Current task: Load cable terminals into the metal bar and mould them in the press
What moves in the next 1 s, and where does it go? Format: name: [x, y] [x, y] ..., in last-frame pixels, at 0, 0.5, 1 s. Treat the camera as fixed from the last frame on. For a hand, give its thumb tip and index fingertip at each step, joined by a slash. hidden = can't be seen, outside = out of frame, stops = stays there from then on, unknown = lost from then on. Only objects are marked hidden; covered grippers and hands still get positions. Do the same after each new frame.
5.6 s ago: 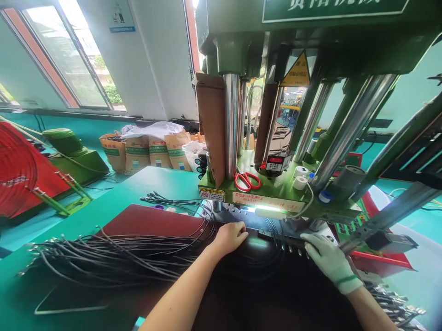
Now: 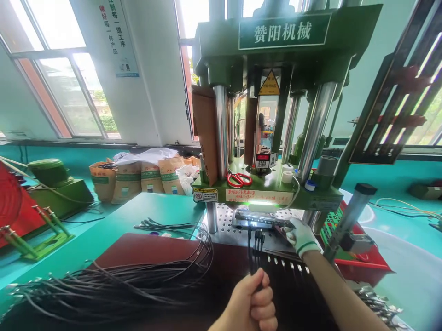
metal terminal bar: [264, 222] [265, 229] [270, 245]
bunch of black cables: [256, 259] [201, 256] hidden
left hand: [265, 263]/[265, 280] [199, 264]/[198, 279] unknown
right hand: [289, 216]/[285, 220] [293, 223]/[291, 226] [300, 252]/[295, 248]

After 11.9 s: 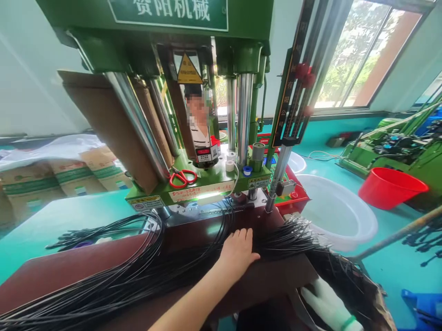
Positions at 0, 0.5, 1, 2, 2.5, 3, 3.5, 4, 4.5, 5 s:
bunch of black cables: hidden hidden [260, 232] [278, 221] [286, 229] [321, 239] [340, 234] [336, 239] [311, 236] [340, 234]
left hand: [256, 257]/[251, 234] [249, 239]/[251, 241] [246, 233]/[245, 234] [264, 227]/[259, 233] [273, 244]/[265, 247] [318, 240]/[313, 247] [335, 233]/[335, 246] [338, 242]/[333, 250] [314, 235]/[311, 249] [335, 227]/[330, 246]
right hand: [305, 284]/[301, 277] [312, 290]/[303, 268] [298, 249]/[284, 229] [307, 230]/[296, 225] [318, 225]/[300, 211] [329, 233]/[317, 219] [349, 235]/[331, 223] [343, 237]/[321, 225] [326, 235]/[304, 229] [348, 234]/[338, 218]

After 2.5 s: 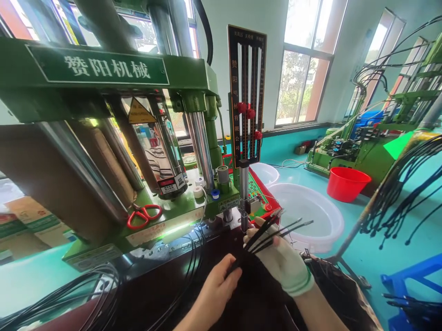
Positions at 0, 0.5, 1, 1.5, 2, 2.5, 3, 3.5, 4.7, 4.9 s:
bunch of black cables: [252, 248] [281, 250] [292, 242] [294, 247] [274, 250] [295, 242] [315, 240] [294, 295] [229, 296] [236, 297]
left hand: [243, 267]/[236, 274] [278, 253]/[277, 260] [287, 242]/[289, 255] [295, 250]/[293, 258] [274, 248]/[276, 263] [289, 236]/[290, 255] [317, 233]/[320, 250] [299, 278]/[302, 290] [237, 286]/[238, 293] [246, 292]/[245, 295]
right hand: [275, 238]/[261, 226] [286, 243]/[276, 231] [300, 241]/[286, 232] [299, 243]/[282, 235] [285, 245]/[269, 244] [302, 239]/[292, 226] [313, 241]/[300, 223] [279, 261]/[261, 257] [252, 270]/[248, 276] [250, 271]/[242, 277]

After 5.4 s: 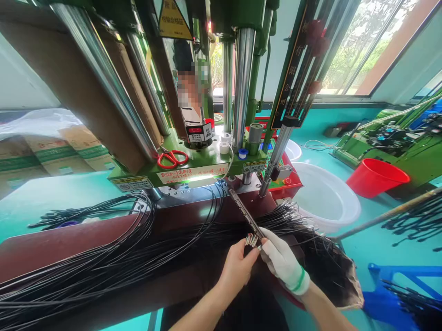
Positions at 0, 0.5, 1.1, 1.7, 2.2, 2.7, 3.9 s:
bunch of black cables: [249, 246] [247, 242] [236, 234] [249, 241] [247, 242] [247, 245] [243, 249]
left hand: [258, 241]/[257, 247] [257, 240]/[256, 244] [242, 226]/[242, 234] [254, 234]/[250, 249] [248, 229]/[247, 241] [244, 227]/[240, 233] [237, 220]/[236, 228]
right hand: [265, 236]/[256, 230] [267, 234]/[258, 224] [269, 231]/[261, 220] [267, 235]/[258, 225] stops

